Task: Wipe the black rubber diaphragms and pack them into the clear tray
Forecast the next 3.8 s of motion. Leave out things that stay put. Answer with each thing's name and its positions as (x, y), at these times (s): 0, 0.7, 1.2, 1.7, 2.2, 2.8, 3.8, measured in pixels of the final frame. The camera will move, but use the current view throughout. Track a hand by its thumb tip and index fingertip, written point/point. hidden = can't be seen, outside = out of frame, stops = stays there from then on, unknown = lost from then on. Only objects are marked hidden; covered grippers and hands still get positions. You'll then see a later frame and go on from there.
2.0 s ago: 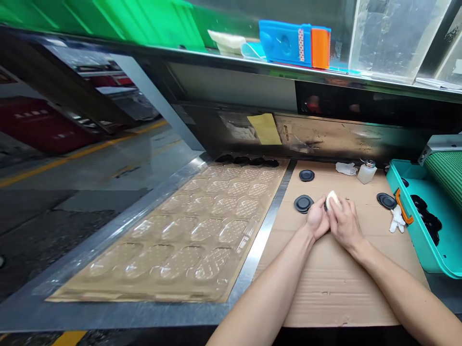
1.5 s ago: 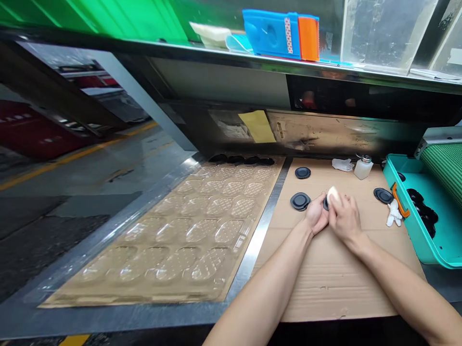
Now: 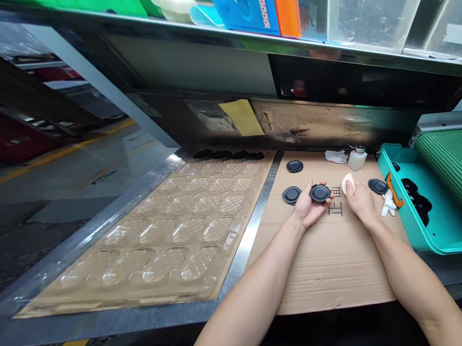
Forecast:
black rubber diaphragm: (320, 193) (317, 196) (323, 206) (317, 196) (313, 194) (319, 194) (295, 195)
cream half-round sponge: (348, 183) (340, 193) (340, 193) (340, 193) (340, 193) (340, 193) (356, 194)
small white-wrapped trimming tool: (388, 203) (370, 210) (326, 200) (332, 178) (354, 184) (363, 189) (375, 204)
left hand: (313, 181)/(326, 184) (303, 184)/(327, 189) (310, 179)/(328, 197) (301, 177)/(328, 187) (300, 183)/(324, 181) (321, 182)/(317, 172) (304, 183)/(290, 183)
right hand: (349, 183)/(352, 189) (369, 208)/(370, 206) (324, 195)/(322, 194) (334, 179)/(334, 179) (354, 183)/(353, 182) (360, 190)/(357, 188) (345, 197)/(348, 191)

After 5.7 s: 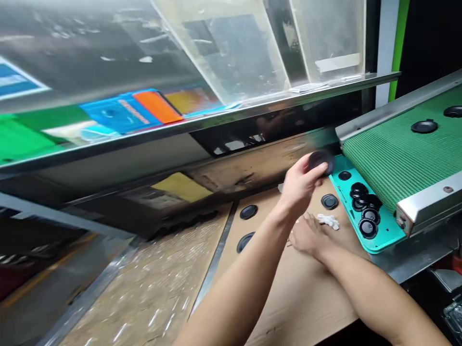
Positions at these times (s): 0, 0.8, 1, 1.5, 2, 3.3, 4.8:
black rubber diaphragm: (320, 162) (271, 229) (274, 226) (273, 226) (277, 228) (278, 225) (266, 228)
cream half-round sponge: (293, 234) (268, 225) (269, 217) (279, 222) (273, 229) (281, 215) (290, 237)
small white-wrapped trimming tool: (327, 221) (327, 221) (327, 221) (327, 221) (327, 221) (327, 221) (318, 211)
left hand: (327, 165)/(323, 158) (270, 219)/(275, 214) (269, 219)/(275, 210) (267, 220)/(273, 216) (271, 220)/(280, 215) (270, 223)/(281, 213) (256, 227)/(274, 216)
right hand: (291, 233)/(291, 228) (273, 230)/(273, 221) (273, 230)/(272, 221) (280, 231)/(286, 213) (274, 229)/(273, 221) (280, 225)/(288, 208) (316, 212)/(324, 208)

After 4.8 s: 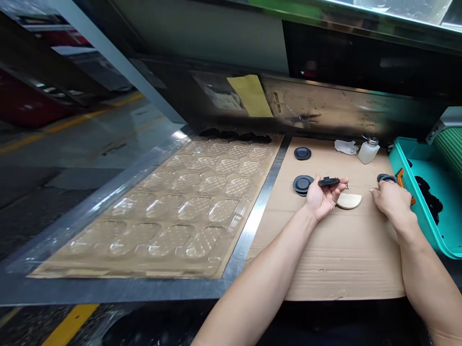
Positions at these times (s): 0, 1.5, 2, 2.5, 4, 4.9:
black rubber diaphragm: (329, 182) (349, 201) (347, 200) (346, 201) (341, 190) (337, 183)
cream half-round sponge: (349, 201) (349, 201) (349, 201) (349, 201) (349, 201) (355, 188)
small white-wrapped trimming tool: (376, 190) (356, 195) (356, 192) (352, 193) (369, 192) (395, 204)
left hand: (320, 176)/(341, 175) (347, 180)/(353, 206) (344, 180)/(355, 203) (345, 180)/(354, 203) (333, 170)/(351, 186) (350, 188)/(331, 161)
right hand: (375, 190)/(380, 190) (350, 192)/(351, 198) (351, 191)/(350, 195) (349, 191)/(350, 196) (368, 191)/(365, 192) (350, 192)/(356, 184)

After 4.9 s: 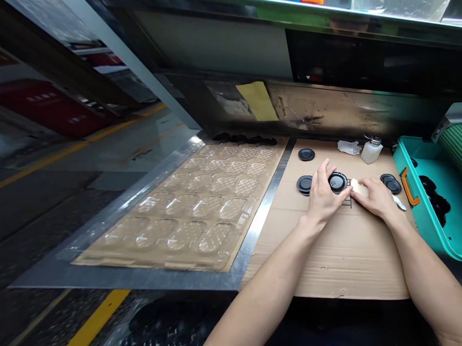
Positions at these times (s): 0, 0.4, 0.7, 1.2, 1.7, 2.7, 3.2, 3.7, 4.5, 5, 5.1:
black rubber diaphragm: (337, 182) (343, 204) (342, 206) (307, 154) (314, 156) (390, 187) stops
black rubber diaphragm: hidden hidden hidden hidden outside outside outside (446, 152) (344, 184) stops
cream half-round sponge: (358, 187) (358, 188) (357, 188) (354, 189) (352, 190) hidden hidden (345, 200) (350, 174) (353, 176) (363, 175)
left hand: (351, 187)/(332, 161) (350, 192)/(339, 190) (353, 218)/(348, 197) (306, 162)/(315, 143) (320, 161)/(321, 145) (388, 188)/(391, 180) outside outside/(438, 142) (339, 176)/(351, 174) stops
right hand: (353, 192)/(359, 184) (353, 191)/(358, 183) (352, 193)/(358, 184) (351, 194)/(356, 187) (350, 194)/(356, 189) (336, 202)/(337, 189) unknown

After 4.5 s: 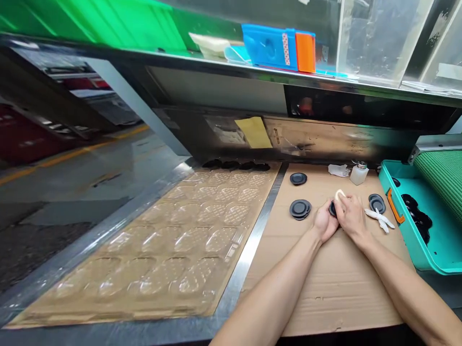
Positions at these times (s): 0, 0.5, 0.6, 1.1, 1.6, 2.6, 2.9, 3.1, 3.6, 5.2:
cream half-round sponge: (340, 197) (343, 199) (353, 198) (342, 214) (336, 213) (344, 199) (358, 201) (353, 204) (350, 217) (350, 217)
small white-wrapped trimming tool: (380, 218) (380, 218) (380, 218) (380, 218) (380, 218) (380, 218) (380, 218) (380, 218) (369, 212) (345, 211)
left hand: (329, 199)/(341, 197) (327, 199)/(338, 199) (327, 199)/(338, 198) (330, 199)/(342, 198) (329, 200)/(340, 200) (329, 201)/(340, 199) (327, 200)/(338, 197) (325, 199)/(337, 196) (316, 196)/(336, 198) unknown
right hand: (333, 209)/(333, 200) (340, 208)/(340, 198) (346, 204)/(350, 191) (339, 212)/(338, 208) (340, 209)/(340, 204) (340, 204)/(344, 200) (357, 198)/(359, 193) (352, 202)/(353, 198) (366, 206)/(371, 207) (342, 210)/(341, 213)

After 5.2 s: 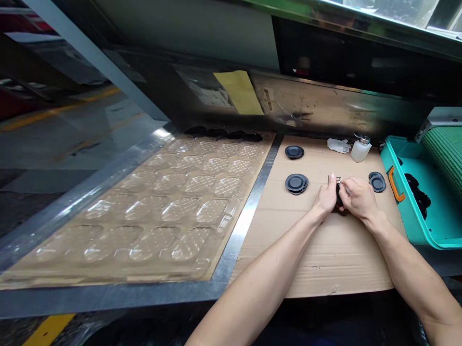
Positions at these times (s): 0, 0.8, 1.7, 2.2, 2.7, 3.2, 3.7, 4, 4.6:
black rubber diaphragm: (295, 182) (295, 182) (295, 182) (295, 182) (295, 182) (295, 182) (295, 182) (295, 182) (299, 201)
black rubber diaphragm: hidden (339, 199) (329, 191) (329, 190) (339, 189) (337, 188) (288, 185) (297, 186) (311, 204)
black rubber diaphragm: (297, 186) (297, 186) (297, 186) (297, 186) (297, 186) (297, 186) (297, 186) (297, 186) (301, 206)
small white-wrapped trimming tool: (344, 187) (344, 188) (361, 182) (359, 183) (361, 182) (368, 182) (382, 210) stops
right hand: (342, 187)/(340, 190) (342, 188)/(341, 194) (355, 179)/(352, 180) (355, 180)/(352, 180) (356, 179)/(353, 180) (365, 181)/(365, 179) (348, 186)/(348, 192) (420, 244)/(411, 241) (454, 288)/outside

